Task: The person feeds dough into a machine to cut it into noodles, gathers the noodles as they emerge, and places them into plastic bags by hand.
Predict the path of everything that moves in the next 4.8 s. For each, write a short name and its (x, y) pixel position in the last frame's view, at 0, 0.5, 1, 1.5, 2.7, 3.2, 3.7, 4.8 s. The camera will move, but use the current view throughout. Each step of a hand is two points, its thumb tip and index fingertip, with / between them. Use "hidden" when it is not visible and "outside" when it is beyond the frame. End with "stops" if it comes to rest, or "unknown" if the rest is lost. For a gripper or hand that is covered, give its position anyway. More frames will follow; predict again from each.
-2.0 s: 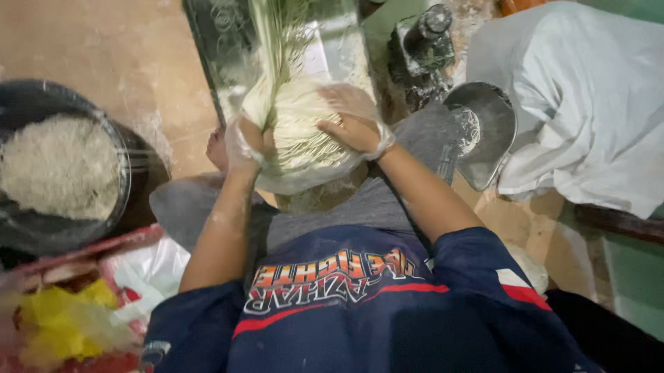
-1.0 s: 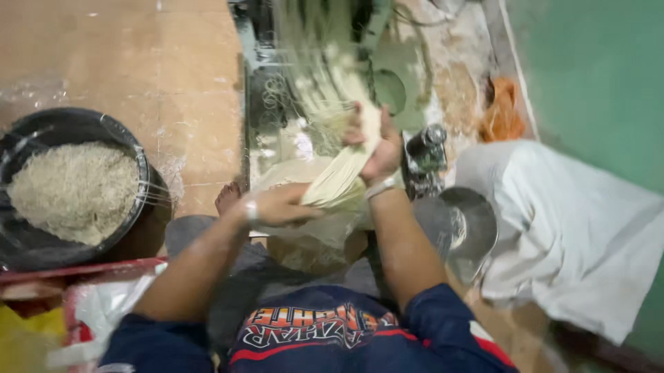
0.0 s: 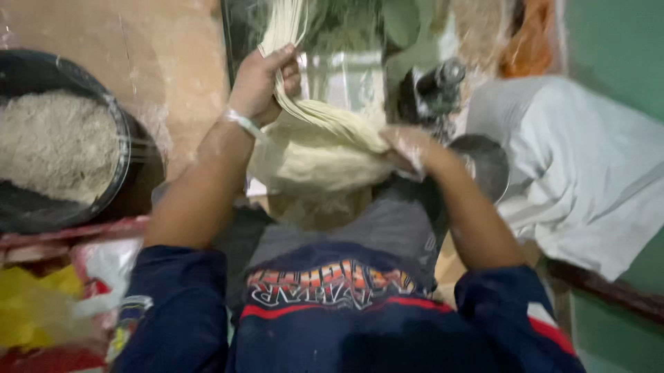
clear plastic bag of noodles: (316, 161) (322, 145) (306, 157) (306, 152) (334, 157) (361, 130) (345, 117) (309, 159)
bunch of long noodle strands: (316, 112) (309, 126) (286, 136) (291, 135) (336, 148) (362, 123) (326, 108) (304, 100)
left hand: (295, 52)/(301, 62) (277, 119)/(265, 128) (242, 136)/(241, 133) (248, 135)/(244, 137) (411, 15)/(414, 8) (403, 15)/(405, 9) outside (312, 155)/(328, 71)
right hand: (388, 156)/(386, 152) (350, 134)/(335, 135) (296, 128)/(301, 139) (331, 131)/(331, 137) (306, 148)/(303, 145) (349, 156)/(352, 162) (318, 129)/(314, 102) (334, 58)/(327, 33)

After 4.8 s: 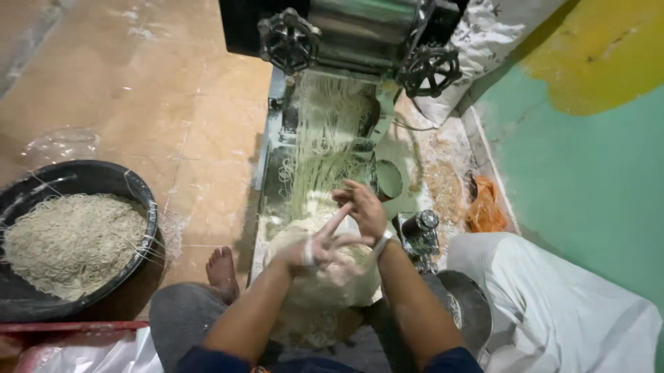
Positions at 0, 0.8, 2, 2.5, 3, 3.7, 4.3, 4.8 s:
clear plastic bag of noodles: (324, 267) (324, 272) (315, 277) (320, 274) (326, 262) (325, 253) (336, 254) (328, 254)
bunch of long noodle strands: (327, 223) (337, 187) (315, 240) (318, 240) (355, 231) (329, 211) (321, 244) (316, 248)
left hand: (329, 261)/(346, 206) (341, 231)/(351, 208) (289, 251)/(296, 237) (306, 231)/(305, 218) (323, 276)/(328, 261) (313, 160)/(313, 165) (299, 231)/(291, 233) (277, 227)/(275, 227)
right hand: (350, 199)/(346, 184) (365, 190)/(326, 203) (364, 277)/(356, 258) (357, 258)/(349, 238) (393, 191)/(366, 190) (359, 268)/(359, 255) (357, 243)/(345, 241) (389, 284)/(366, 285)

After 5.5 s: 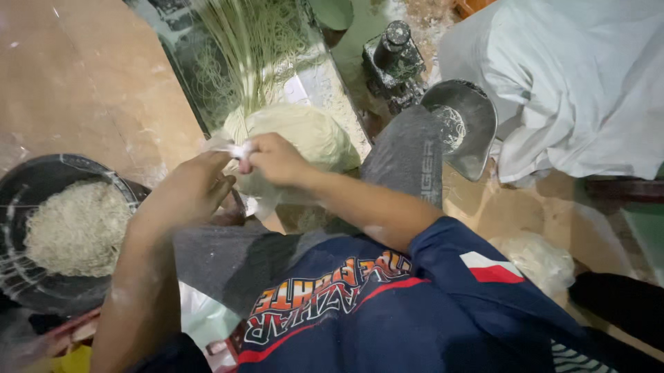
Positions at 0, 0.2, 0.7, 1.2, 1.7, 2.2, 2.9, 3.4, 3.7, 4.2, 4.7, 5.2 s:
clear plastic bag of noodles: (296, 147) (300, 145) (390, 125) (461, 109) (519, 96) (517, 96) (517, 96) (517, 96) (517, 96) (517, 96) (521, 99) (509, 114)
bunch of long noodle strands: (275, 130) (281, 122) (390, 85) (441, 104) (434, 119) (378, 85) (375, 145) (370, 141) (350, 119) (394, 140) (444, 119) (416, 130)
left hand: (233, 187)/(234, 170) (244, 162)/(250, 137) (374, 72)/(373, 76) (397, 138)/(397, 130) (413, 155)/(406, 145) (317, 121)/(316, 96) (358, 162)/(373, 131) (360, 170)/(369, 117) (298, 128)/(307, 93) (351, 171)/(358, 158) (418, 142)/(419, 128) (403, 150)/(401, 140)
right hand: (248, 168)/(243, 174) (270, 149)/(273, 155) unknown

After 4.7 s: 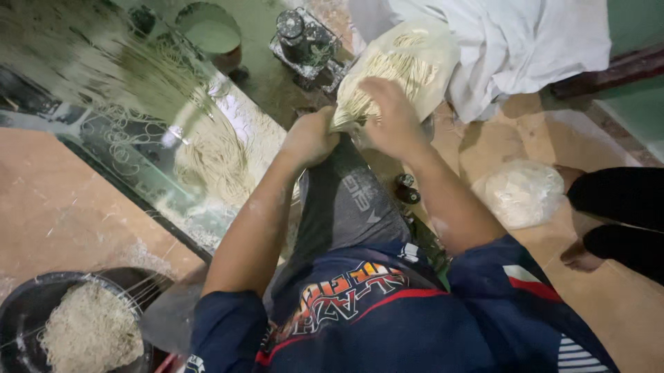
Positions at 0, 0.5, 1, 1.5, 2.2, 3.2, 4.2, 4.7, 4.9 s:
clear plastic bag of noodles: (403, 73) (406, 85) (406, 85) (406, 85) (422, 86) (343, 64) (177, 276) (183, 288) (201, 255)
bunch of long noodle strands: (351, 112) (325, 137) (296, 132) (306, 117) (418, 67) (345, 71) hidden hidden hidden
left hand: (339, 143)/(335, 127) (318, 166)/(316, 152) (291, 124)/(290, 131) (338, 144)/(320, 88) (408, 86)/(400, 95) outside/(218, 19) (206, 275)/(205, 275) (194, 291)/(175, 281) (197, 283)/(192, 281)
right hand: (374, 125)/(363, 92) (343, 148)/(329, 125) (304, 132)/(308, 138) (302, 115)/(310, 105) (437, 37)/(454, 45) unknown

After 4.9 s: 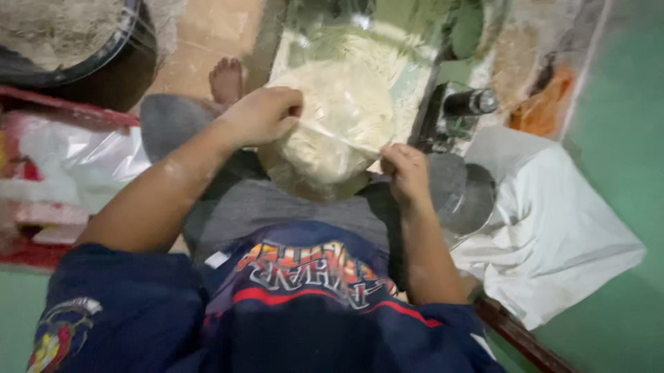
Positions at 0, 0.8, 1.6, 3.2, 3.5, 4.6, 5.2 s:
clear plastic bag of noodles: (332, 124) (322, 125) (324, 116) outside (363, 44) (431, 175) hidden
left hand: (292, 129)/(291, 123) (326, 137)/(324, 133) (308, 140)/(301, 127) (129, 209)/(113, 200) (161, 203)/(149, 187) (194, 207)/(181, 192) (140, 168)/(99, 166)
right hand: (381, 150)/(390, 171) (326, 137)/(319, 107) (338, 134)/(342, 132) outside (407, 23)/(405, 31) (453, 138)/(463, 140) (443, 165)/(447, 167)

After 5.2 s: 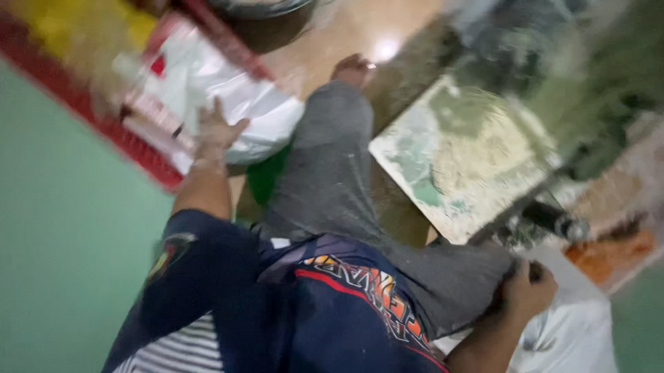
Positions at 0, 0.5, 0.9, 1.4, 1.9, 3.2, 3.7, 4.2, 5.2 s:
empty clear plastic bag: (233, 98) (200, 118) (202, 122) (206, 111) (112, 121) (407, 123) (482, 138) (508, 247) (485, 282)
left hand: (249, 122)/(215, 102) (189, 141)/(169, 148) (197, 146)/(180, 151) (183, 142)/(179, 145) (89, 65)/(94, 66) outside outside (535, 224)/(557, 208) (513, 266)/(522, 256)
right hand: (524, 265)/(525, 268) (516, 251)/(525, 259) (518, 245)/(525, 251) (516, 241)/(526, 246) (467, 177)/(482, 160) (464, 263)/(481, 265) (599, 306)/(559, 298) (599, 228)/(580, 223) (610, 264)/(592, 276)

